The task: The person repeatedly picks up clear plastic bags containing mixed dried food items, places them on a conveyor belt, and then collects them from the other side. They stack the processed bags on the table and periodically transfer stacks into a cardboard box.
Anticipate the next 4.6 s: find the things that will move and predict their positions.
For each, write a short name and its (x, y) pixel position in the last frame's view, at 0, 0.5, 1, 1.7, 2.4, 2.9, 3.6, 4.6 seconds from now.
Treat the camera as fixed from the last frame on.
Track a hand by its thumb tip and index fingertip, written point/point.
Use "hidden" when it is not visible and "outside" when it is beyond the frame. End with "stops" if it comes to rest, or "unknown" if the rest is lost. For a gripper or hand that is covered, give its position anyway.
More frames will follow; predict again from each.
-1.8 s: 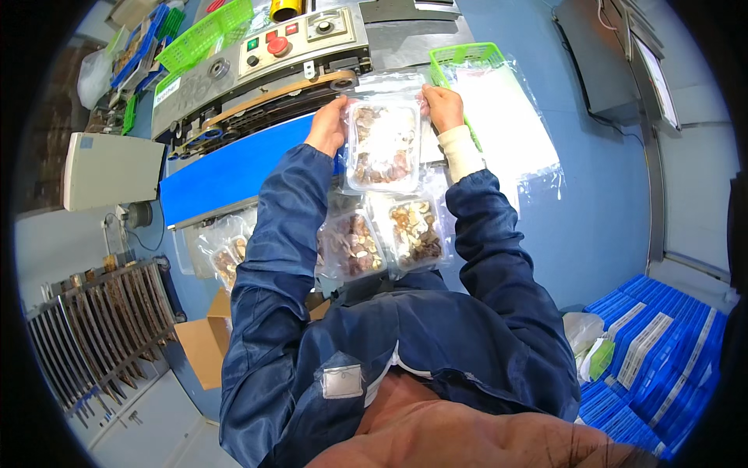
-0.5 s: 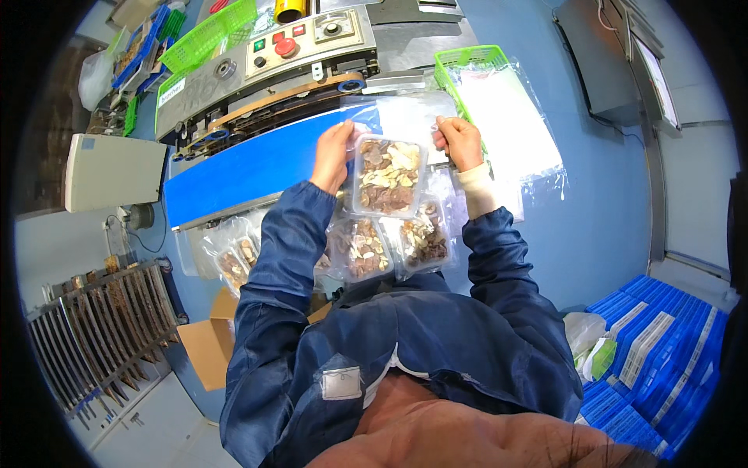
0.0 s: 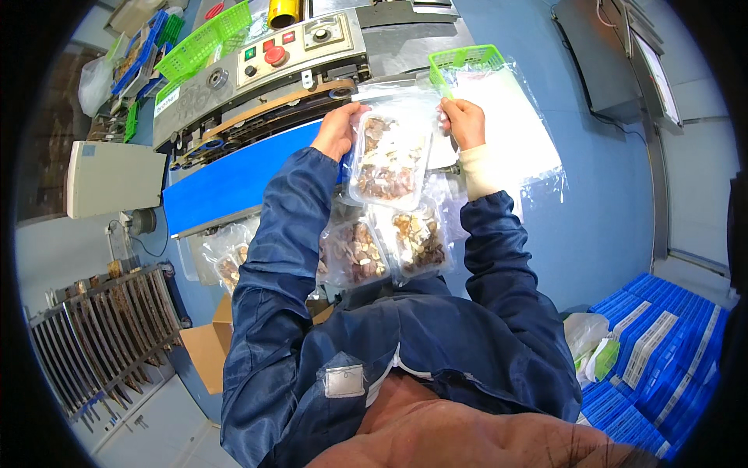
clear bagged tray of dried mushrooms: (389, 158) (369, 150) (327, 160) (247, 193) (247, 193) (247, 193) (247, 193) hidden
clear bagged tray of dried mushrooms: (417, 239) (417, 239) (417, 239) (419, 237) (417, 185) (397, 154) (363, 152) (178, 209)
left hand: (356, 103)/(368, 108) (329, 107)/(340, 110) (291, 118)/(304, 121) (358, 245)/(364, 238) (373, 134)/(386, 134) (359, 103)/(372, 106) (316, 108)/(330, 110) (373, 239)/(377, 231)
right hand: (444, 101)/(438, 110) (412, 90)/(410, 100) (369, 95)/(375, 109) (435, 206)/(447, 196) (464, 137)/(453, 142) (441, 98)/(439, 109) (392, 89)/(392, 100) (437, 206)/(452, 193)

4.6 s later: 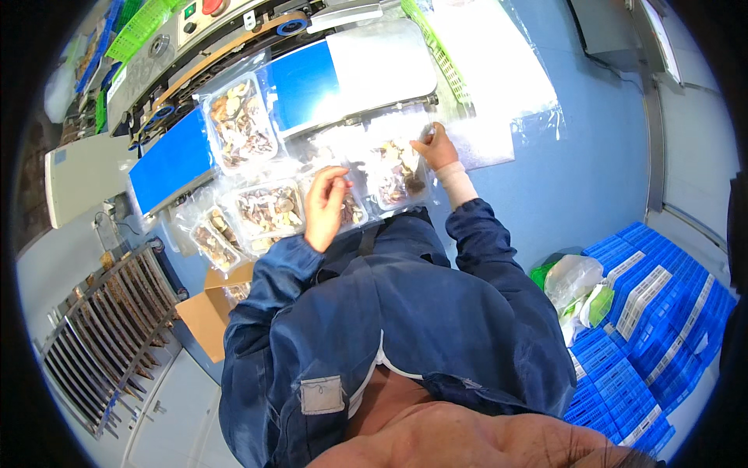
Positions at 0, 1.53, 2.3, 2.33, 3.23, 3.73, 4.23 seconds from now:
clear bagged tray of dried mushrooms: (400, 172) (339, 75) (157, 164) stops
clear bagged tray of dried mushrooms: (346, 199) (346, 199) (346, 199) (346, 199) (389, 176) (372, 98) (352, 86)
left hand: (343, 183)/(347, 174) (289, 42)/(304, 44) (214, 112)/(216, 105) (213, 127)/(213, 119) (336, 135)/(340, 127) (324, 41)/(336, 44) (295, 42)/(307, 43)
right hand: (417, 141)/(434, 126) (381, 18)/(376, 33) (331, 39)/(332, 53) (342, 53)/(344, 67) (431, 123)/(428, 126) (421, 34)/(412, 44) (389, 18)/(382, 29)

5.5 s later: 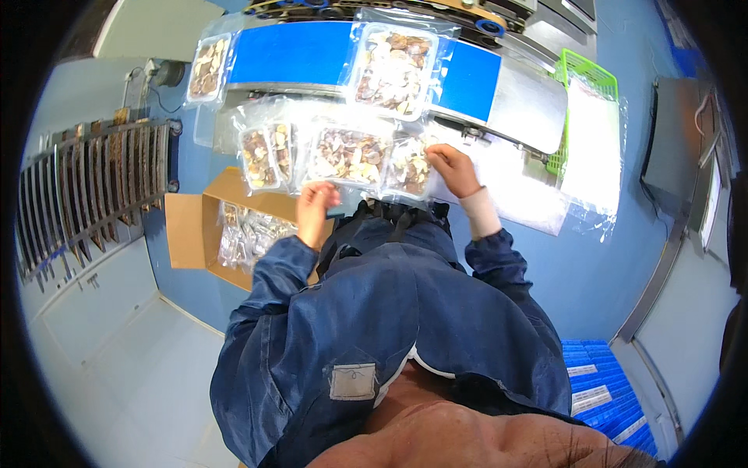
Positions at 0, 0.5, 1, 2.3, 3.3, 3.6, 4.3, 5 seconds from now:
clear bagged tray of dried mushrooms: (409, 166) (409, 166) (409, 166) (409, 166) (409, 166) (409, 166) (431, 198) (506, 216)
clear bagged tray of dried mushrooms: (348, 154) (341, 181) (340, 184) (545, 106) (496, 68) (400, 68) stops
left hand: (324, 185)/(324, 180) (326, 198)/(318, 193) (361, 170)/(357, 144) (488, 42)/(495, 49) (411, 17)/(420, 23) (359, 32)/(358, 23) (398, 169)/(396, 158) (466, 126)/(472, 138)
right hand: (431, 156)/(430, 152) (391, 174)/(386, 155) (443, 137)/(441, 103) (562, 85)/(553, 88) (501, 43)/(497, 60) (504, 64)/(494, 79) (459, 186)/(462, 184) (555, 177)/(536, 176)

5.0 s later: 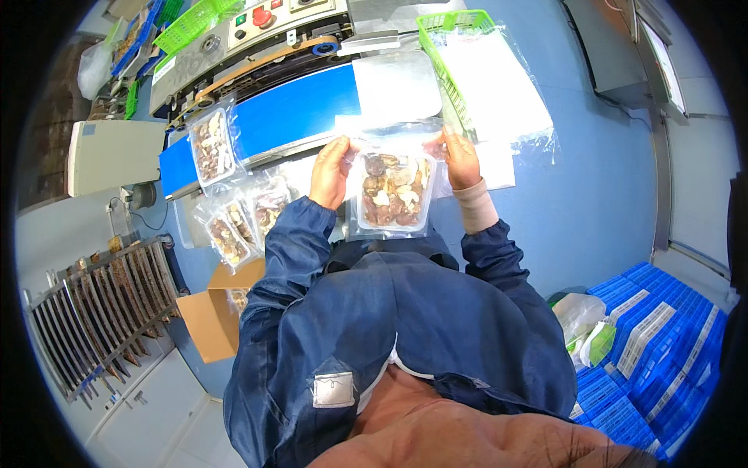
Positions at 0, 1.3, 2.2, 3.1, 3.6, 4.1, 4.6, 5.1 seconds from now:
clear bagged tray of dried mushrooms: (394, 190) (363, 91) (196, 150) stops
clear bagged tray of dried mushrooms: (271, 207) (271, 207) (271, 207) (321, 237) (361, 155) (372, 99) (351, 88) (316, 97)
left hand: (341, 139)/(352, 145) (323, 64)/(332, 65) (235, 129)/(234, 121) (297, 206)/(303, 202) (337, 102)/(350, 104) (345, 65)/(358, 67) (319, 66)/(333, 68) (286, 78)/(297, 80)
right hand: (445, 132)/(429, 142) (399, 46)/(399, 58) (352, 70)/(354, 86) (356, 190)/(354, 189) (429, 95)/(423, 100) (428, 56)/(423, 64) (396, 45)/(395, 55) (357, 49)/(366, 65)

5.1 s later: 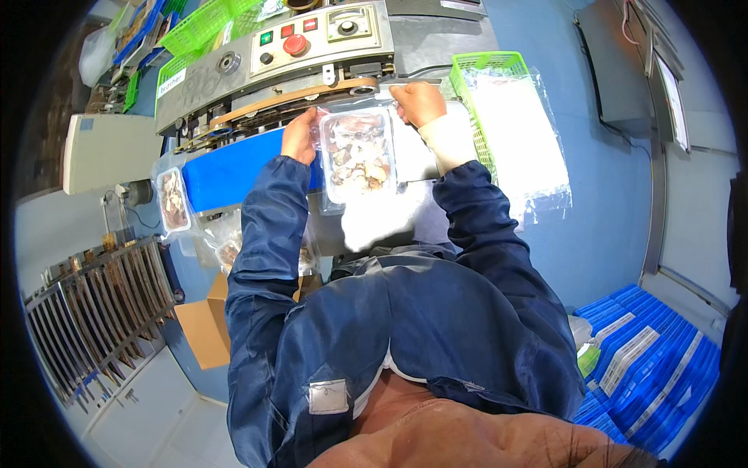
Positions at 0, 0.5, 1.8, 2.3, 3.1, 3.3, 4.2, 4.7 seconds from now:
clear bagged tray of dried mushrooms: (358, 154) (229, 192) (229, 192) (229, 192) (229, 192) (229, 192) hidden hidden
clear bagged tray of dried mushrooms: (306, 252) (306, 252) (411, 190) (421, 161) (370, 152) (354, 155) (210, 213) (210, 213)
clear bagged tray of dried mushrooms: (228, 255) (228, 255) (228, 255) (228, 255) (228, 255) (228, 255) (263, 251) (323, 256)
left hand: (313, 109)/(324, 112) (261, 232)/(254, 221) (367, 127)/(373, 133) (384, 104)/(390, 108) (321, 109)/(328, 111) (305, 112)/(312, 114) (287, 262)/(265, 253) (299, 262)/(286, 254)
right hand: (394, 90)/(400, 108) (383, 196)/(392, 209) (458, 133)/(450, 139) (468, 108)/(460, 116) (404, 95)/(403, 109) (387, 95)/(389, 110) (299, 236)/(302, 221) (333, 232)/(333, 223)

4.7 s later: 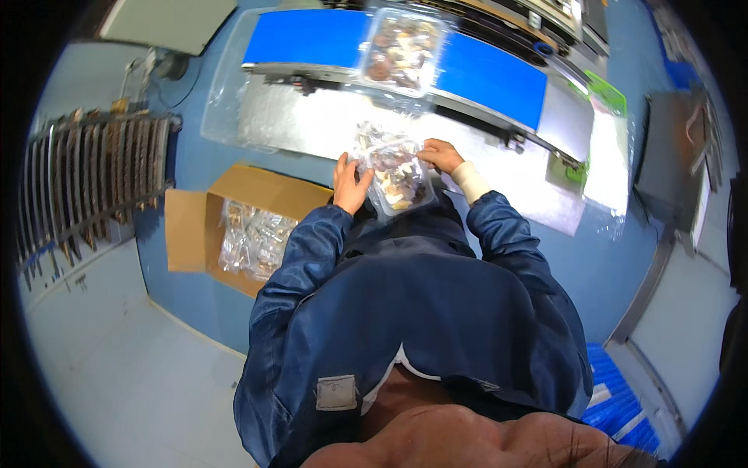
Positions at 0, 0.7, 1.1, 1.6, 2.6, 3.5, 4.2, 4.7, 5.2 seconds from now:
clear bagged tray of dried mushrooms: (395, 178) (566, 174) (582, 151) (583, 122) (493, 46) stops
clear bagged tray of dried mushrooms: (338, 121) (338, 121) (338, 121) (338, 121) (338, 121) (530, 185) (555, 134) (537, 113) (505, 95)
left hand: (371, 172)/(355, 160) (527, 103)/(529, 110) (541, 80)/(547, 91) (521, 54)/(530, 66) (393, 51)/(394, 47) (497, 125)/(501, 128) (534, 70)/(534, 77) (508, 52)/(513, 62) (473, 36)/(479, 43)
right hand: (419, 157)/(418, 150) (580, 147)/(570, 143) (593, 123)/(584, 124) (581, 93)/(572, 98) (547, 80)/(538, 91) (562, 169)/(553, 159) (589, 115)/(581, 116) (571, 89)/(565, 95) (544, 67)/(539, 77)

